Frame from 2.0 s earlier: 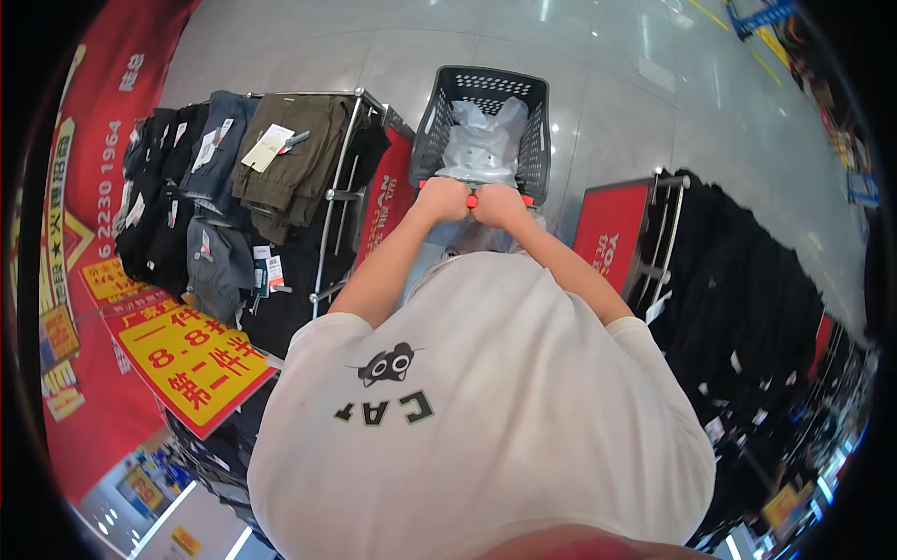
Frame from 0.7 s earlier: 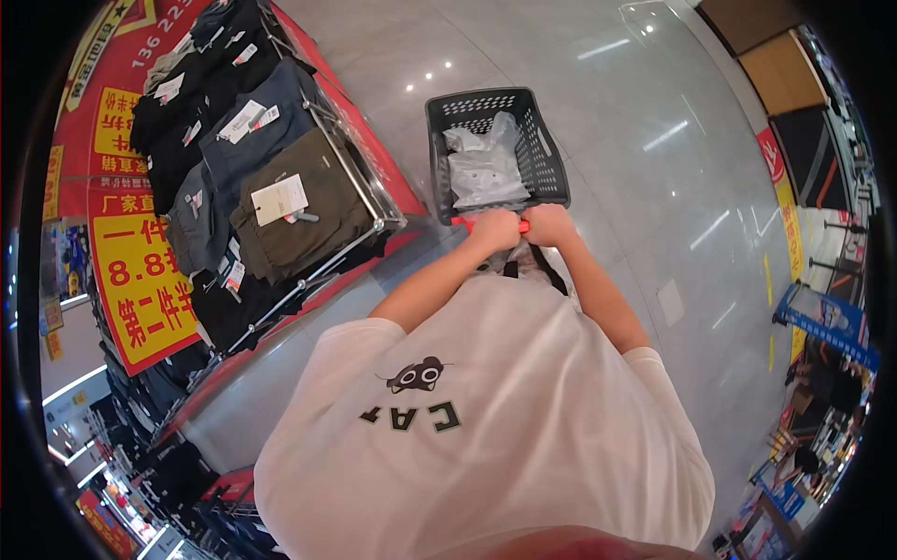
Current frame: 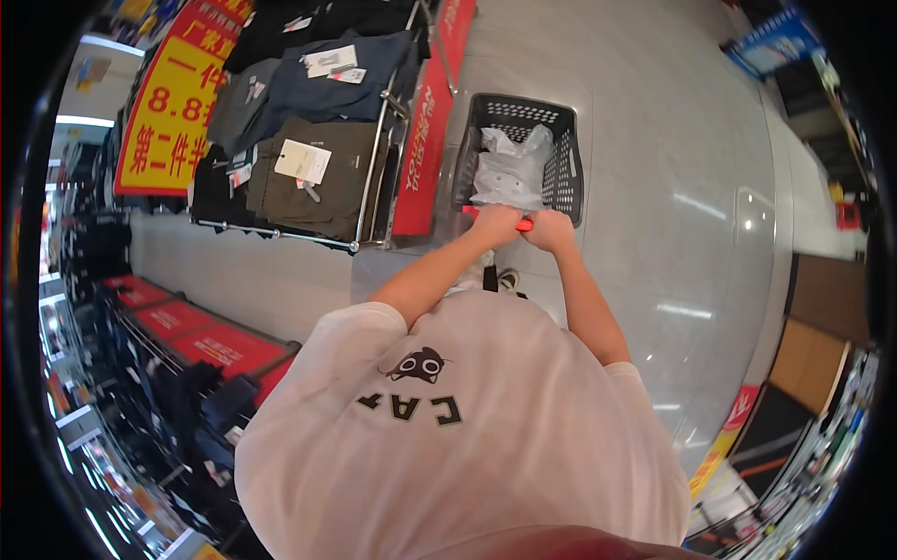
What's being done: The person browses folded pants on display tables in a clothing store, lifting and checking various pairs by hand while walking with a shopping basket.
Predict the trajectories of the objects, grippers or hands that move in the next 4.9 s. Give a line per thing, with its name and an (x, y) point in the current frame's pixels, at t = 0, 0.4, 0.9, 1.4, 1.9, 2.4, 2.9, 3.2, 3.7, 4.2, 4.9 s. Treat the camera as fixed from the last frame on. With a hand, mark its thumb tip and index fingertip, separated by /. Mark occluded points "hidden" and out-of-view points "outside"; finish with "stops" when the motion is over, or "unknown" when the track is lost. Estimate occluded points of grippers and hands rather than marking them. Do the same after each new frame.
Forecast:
black shopping basket with red handle: (521, 161) (519, 122) (514, 83) (519, 60) (502, 55) (491, 36) stops
left hand: (515, 228)/(510, 224) (497, 170)/(498, 157) (431, 140)/(440, 145) (367, 108)/(379, 109) (303, 172)/(301, 185) (288, 193)/(290, 200) (255, 192)/(260, 200) (263, 190)/(263, 199) (252, 224)/(256, 236) (259, 215)/(268, 217) (279, 228)/(295, 234)
right hand: (524, 230)/(532, 228) (532, 167)/(538, 166) (531, 104)/(534, 102) (519, 60)/(529, 63) (450, 38)/(465, 38) (315, 116)/(314, 111) (283, 140)/(289, 134) (280, 148)/(290, 138) (284, 137)/(289, 131) (281, 149)/(285, 141) (282, 146)/(292, 144)

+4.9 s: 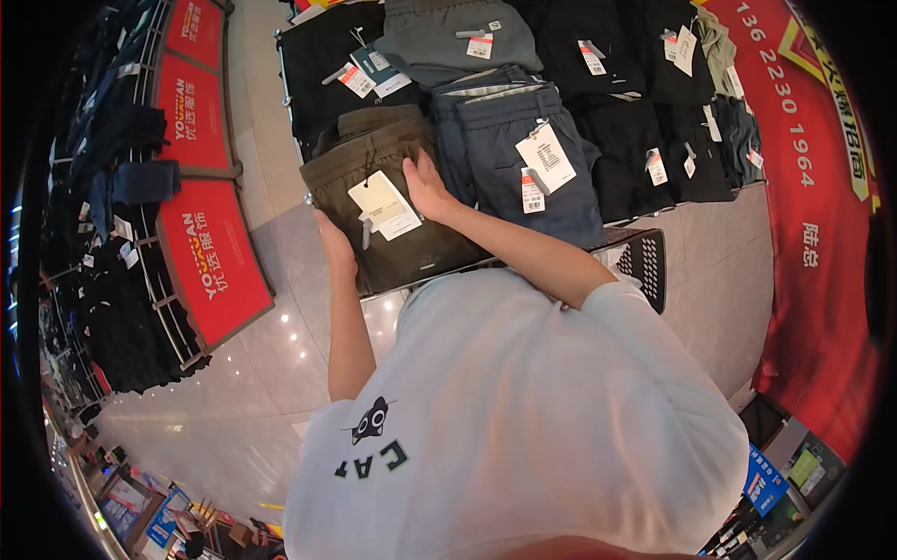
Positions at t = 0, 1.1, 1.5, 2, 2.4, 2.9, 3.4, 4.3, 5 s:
black shopping basket with red handle: (632, 266) (632, 266) (632, 266) (632, 266) (632, 266) (631, 285) (660, 275) (692, 250) (690, 224)
blue folded pants: (521, 168) (513, 166) (514, 165) (515, 170) (520, 169) (527, 165) (502, 165) stops
left hand: (314, 213)/(324, 211) (457, 163)/(444, 155) (462, 172)/(458, 165) (469, 184)/(467, 179) (485, 209)/(470, 199) (506, 222)/(478, 206) (619, 231)/(618, 218) (609, 207)/(600, 207) (607, 132)/(591, 135)
right hand: (408, 158)/(423, 147) (570, 166)/(573, 146) (579, 153)/(579, 136) (564, 145)/(558, 131) (626, 195)/(628, 181) (635, 317)/(630, 318) (670, 305)/(660, 310) (710, 280)/(703, 285) (647, 127)/(648, 123)

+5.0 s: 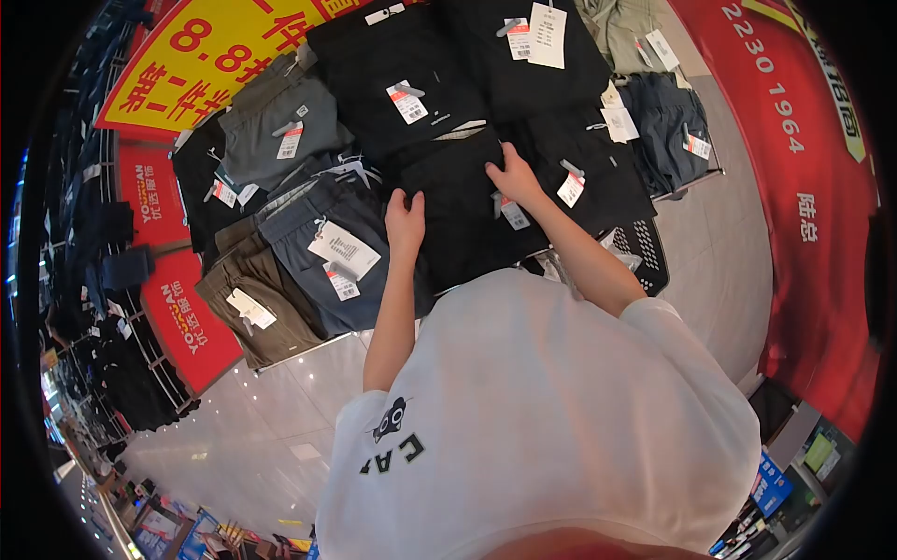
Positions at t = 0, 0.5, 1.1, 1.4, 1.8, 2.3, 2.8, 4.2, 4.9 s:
black shopping basket with red handle: (631, 258) (631, 258) (631, 258) (631, 258) (631, 258) (631, 258) (631, 258) (631, 258) (638, 275)
left hand: (420, 193)/(409, 199) (405, 184)/(403, 204) (377, 128)/(354, 133) (377, 113)/(363, 118) (379, 123)/(359, 124) (357, 90)/(325, 91) (345, 49)/(321, 56) (471, 232)/(469, 248) (477, 232)/(467, 238)
right hand: (487, 164)/(498, 153) (491, 132)/(493, 131) (454, 91)/(471, 79) (441, 88)/(456, 75) (441, 86)/(454, 73) (432, 61)/(452, 37) (396, 28)/(423, 9) (579, 201)/(575, 203) (641, 300)/(623, 307)

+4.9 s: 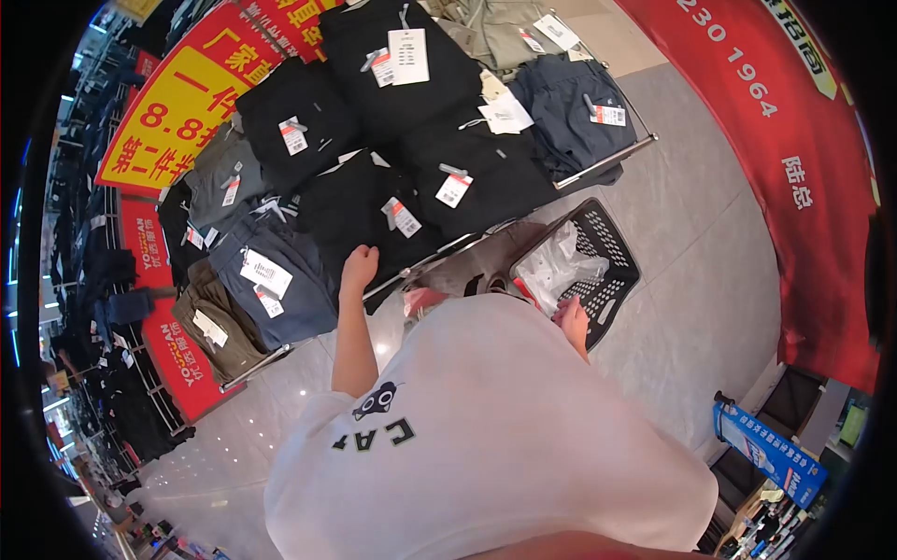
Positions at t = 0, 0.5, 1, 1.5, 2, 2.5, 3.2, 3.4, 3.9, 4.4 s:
black shopping basket with red handle: (577, 272) (609, 257) (618, 238) (618, 235) (644, 207) stops
left hand: (373, 247)/(370, 255) (364, 245)/(368, 254) (365, 248)/(367, 258) (365, 249)/(366, 258) (360, 239)/(360, 250) (348, 84)/(327, 92) (342, 30)/(324, 36) (332, 27)/(325, 27) (413, 184)/(414, 184) (441, 204)/(424, 205)
right hand: (575, 296)/(558, 307) (581, 277)/(588, 282) (616, 251)/(625, 254) (616, 261)/(635, 251) (566, 176)/(574, 171) (457, 48)/(470, 38) (396, 2)/outside outside (527, 150)/(531, 145) (512, 165)/(521, 164)

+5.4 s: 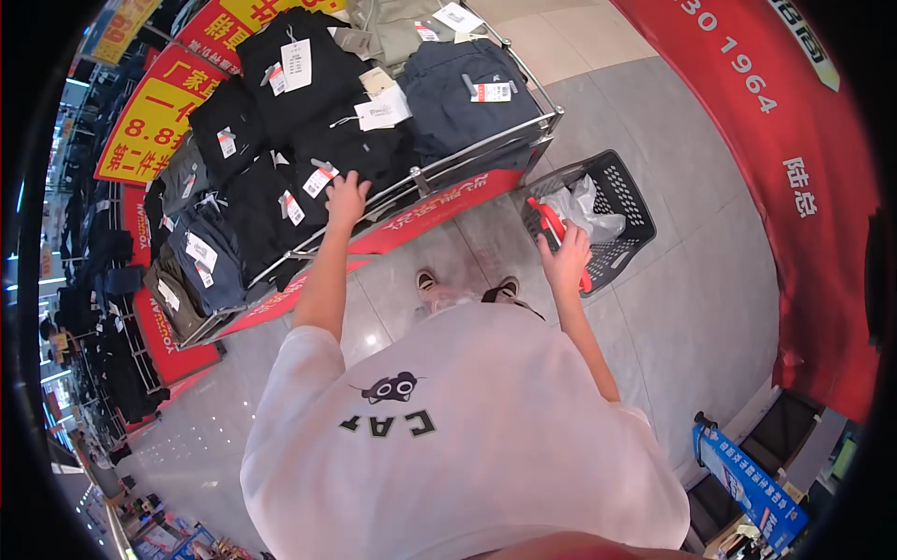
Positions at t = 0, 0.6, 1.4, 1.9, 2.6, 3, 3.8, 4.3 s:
black shopping basket with red handle: (591, 221) (618, 184) (626, 131) (628, 47) (628, 47) (628, 47) (628, 47) (643, 131)
left hand: (371, 188)/(358, 181) (373, 186)/(368, 177) (388, 169)/(384, 169) (419, 73)/(414, 89) (439, 53)/(426, 46) (437, 56)/(426, 51) (417, 57)/(415, 48) (544, 124)/(543, 128)
right hand: (546, 236)/(567, 222) (598, 207)/(607, 210) (632, 177)/(637, 184) (525, 48)/(524, 52) (480, 58)/(482, 40) (481, 56)/(481, 42) (521, 47)/(522, 42) (634, 184)/(644, 187)

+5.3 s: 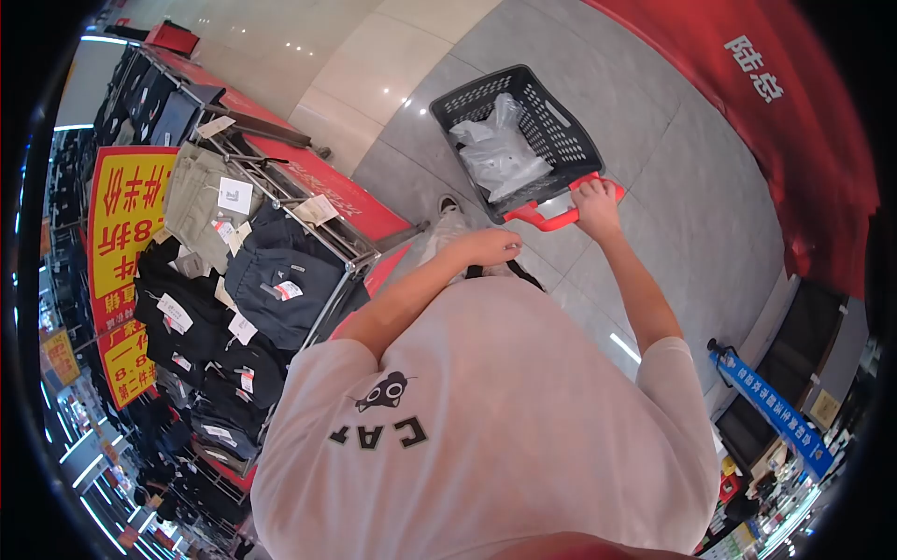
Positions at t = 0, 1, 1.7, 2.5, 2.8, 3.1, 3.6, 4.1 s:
black shopping basket with red handle: (514, 143) (342, 68) (291, 64) (265, 73) (265, 73) (265, 73) (265, 73) (284, 49)
left hand: (512, 255)/(518, 247) (330, 156)/(341, 154) (259, 164)/(266, 161) (171, 233)/(166, 248) (175, 217)/(176, 225) (175, 231)/(184, 235) (182, 193)/(174, 211) (203, 173)/(188, 192)
right hand: (572, 215)/(575, 206) (420, 53)/(419, 50) (326, 33)/(327, 27) (189, 197)/(169, 191) (197, 192)/(180, 193) (182, 201)/(174, 198) (202, 125)/(198, 121) (288, 34)/(305, 32)

